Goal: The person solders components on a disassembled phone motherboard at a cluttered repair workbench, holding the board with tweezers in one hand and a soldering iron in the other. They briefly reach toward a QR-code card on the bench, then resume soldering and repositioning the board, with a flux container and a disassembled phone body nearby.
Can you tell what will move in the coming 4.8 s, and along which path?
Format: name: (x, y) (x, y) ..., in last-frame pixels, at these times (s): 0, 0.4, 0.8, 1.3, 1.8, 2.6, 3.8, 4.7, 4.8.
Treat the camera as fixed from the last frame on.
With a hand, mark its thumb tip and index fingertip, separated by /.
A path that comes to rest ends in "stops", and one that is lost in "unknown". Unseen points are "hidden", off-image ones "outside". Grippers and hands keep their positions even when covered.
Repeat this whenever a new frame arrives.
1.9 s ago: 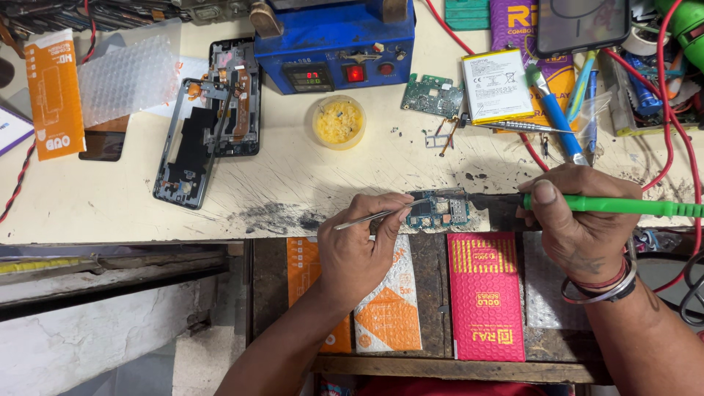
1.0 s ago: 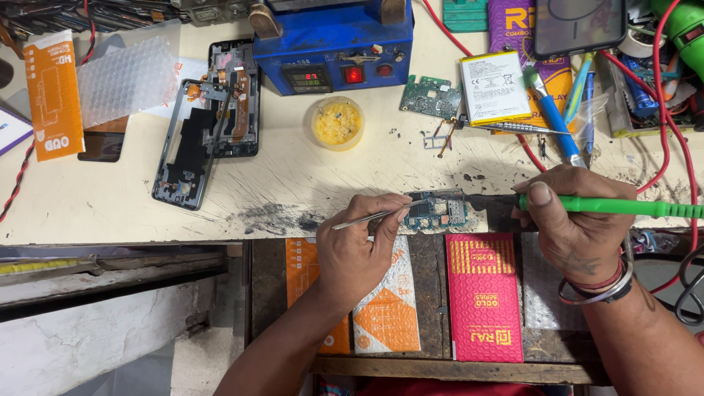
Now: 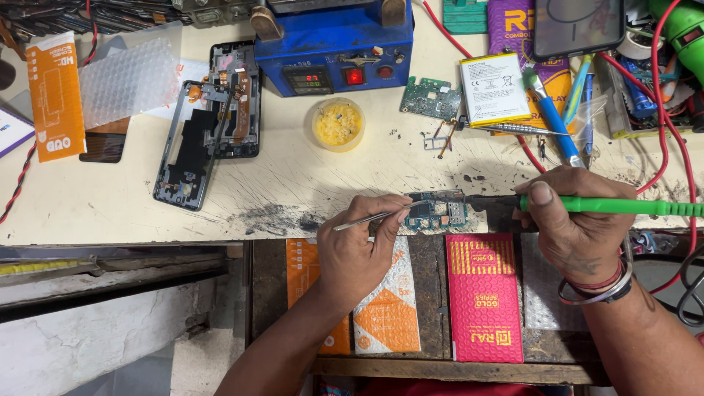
green soldering iron: (572, 204) (571, 203) (570, 203) (571, 203) (572, 204) (571, 204) (563, 205) (583, 189) (585, 187)
metal tweezers: (378, 216) (379, 215) (379, 215) (378, 215) (378, 215) (378, 214) (380, 205) (399, 196) (401, 195)
left hand: (405, 211)/(392, 206) (405, 211)/(392, 205) (404, 210)/(393, 205) (404, 210)/(391, 206) (405, 210)/(392, 204) (402, 210)/(391, 204) (402, 203)/(394, 200) (414, 199)/(404, 192) (413, 199)/(403, 193)
right hand: (538, 182)/(530, 197) (534, 183)/(529, 194) (534, 184)/(528, 194) (533, 183)/(527, 195) (535, 184)/(530, 194) (535, 183)/(529, 195) (524, 188)/(519, 197) (557, 173)/(551, 189) (558, 171)/(548, 189)

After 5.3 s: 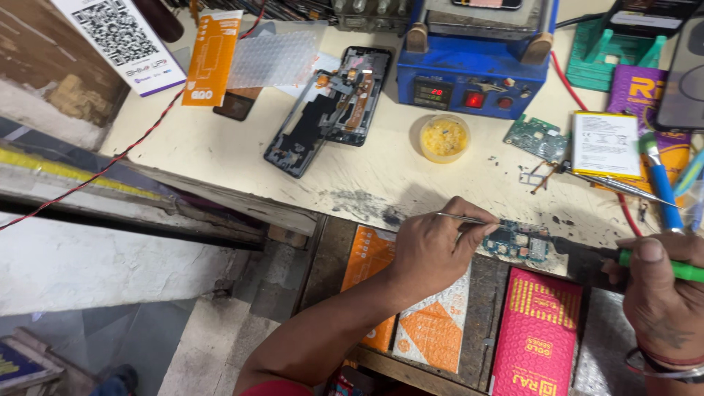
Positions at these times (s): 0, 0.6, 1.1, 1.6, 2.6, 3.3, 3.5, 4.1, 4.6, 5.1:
metal tweezers: (477, 221) (461, 225) stops
right hand: (652, 243)/(635, 259) (643, 247)/(628, 266) (643, 248)/(626, 264) (641, 249)/(624, 264) (640, 248)/(623, 262) (636, 249)/(622, 261) (635, 247)/(621, 262) (635, 247)/(621, 261) (635, 248)/(621, 262) (642, 250)/(625, 262)

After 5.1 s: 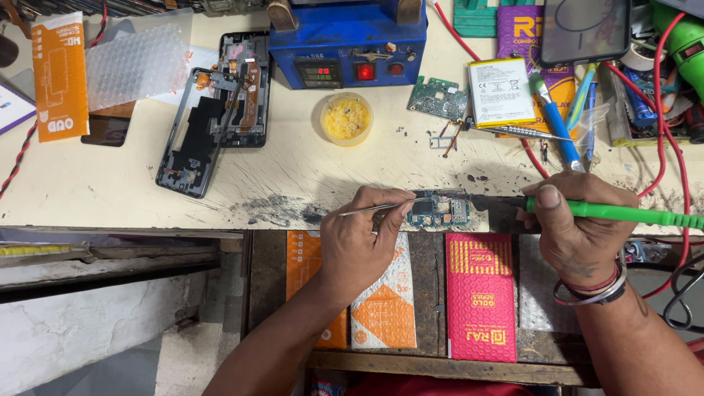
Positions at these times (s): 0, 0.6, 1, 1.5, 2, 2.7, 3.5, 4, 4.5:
green soldering iron: (577, 209) (578, 209) (578, 210) (578, 211) (576, 213) (536, 184) (551, 194) (561, 200) (552, 247)
metal tweezers: (383, 207) (383, 207) (384, 206) (384, 206) (384, 206) (394, 191) (397, 179) (395, 184) (385, 197)
left hand: (409, 204)/(399, 198) (408, 204)/(399, 198) (409, 203)/(399, 198) (410, 204)/(398, 198) (410, 203)/(400, 198) (417, 192)/(407, 188) (417, 187)/(401, 182) (414, 189)/(402, 183) (410, 198)/(400, 193)
right hand: (546, 188)/(537, 201) (547, 187)/(537, 200) (546, 187)/(538, 200) (546, 188)/(537, 201) (543, 189)/(535, 202) (536, 174)/(526, 185) (518, 162)/(510, 172) (536, 184)/(528, 189) (521, 216)/(529, 221)

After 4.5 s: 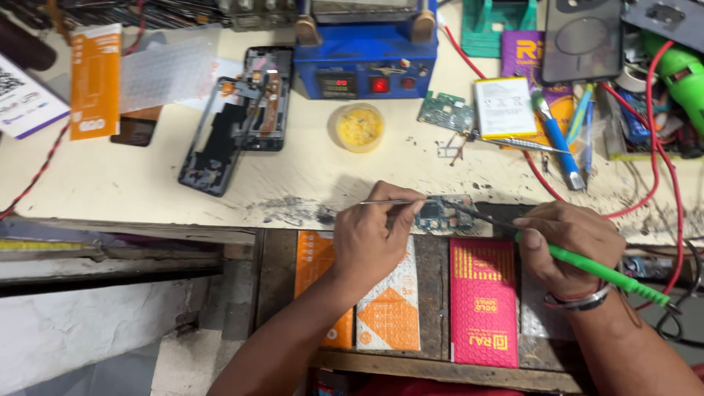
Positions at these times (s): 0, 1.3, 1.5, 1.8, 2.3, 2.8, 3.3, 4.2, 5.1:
green soldering iron: (556, 252) (536, 284) (532, 284) (543, 274) (543, 278) (537, 279) (538, 280) (539, 285) (536, 285)
right hand: (526, 222)/(534, 227) (500, 250)/(508, 247) (498, 252)/(507, 248) (510, 235)/(513, 237) (516, 241)/(517, 241) (511, 241)/(512, 240) (513, 242)/(515, 241) (514, 244)/(514, 242) (507, 242)/(508, 238)

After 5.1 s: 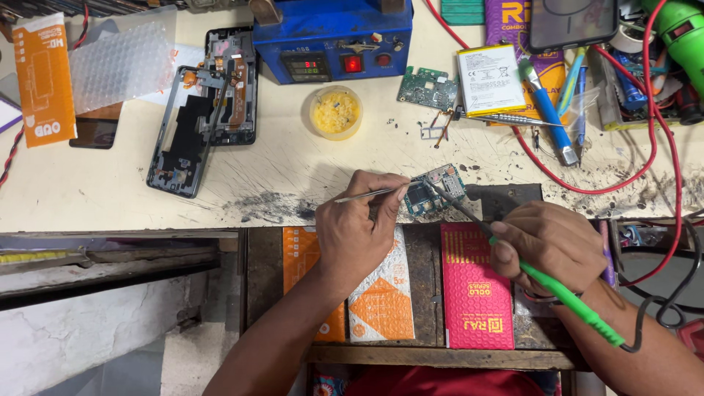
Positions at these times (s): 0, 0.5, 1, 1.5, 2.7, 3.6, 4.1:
green soldering iron: (527, 268) (524, 265) (522, 260) (528, 266) (524, 259) (566, 238) (575, 232)
right hand: (496, 225)/(497, 221) (499, 222)/(499, 219) (497, 223)/(498, 221) (497, 223)/(499, 219) (497, 221)/(498, 219) (541, 210)/(546, 207) (555, 204)/(553, 209)

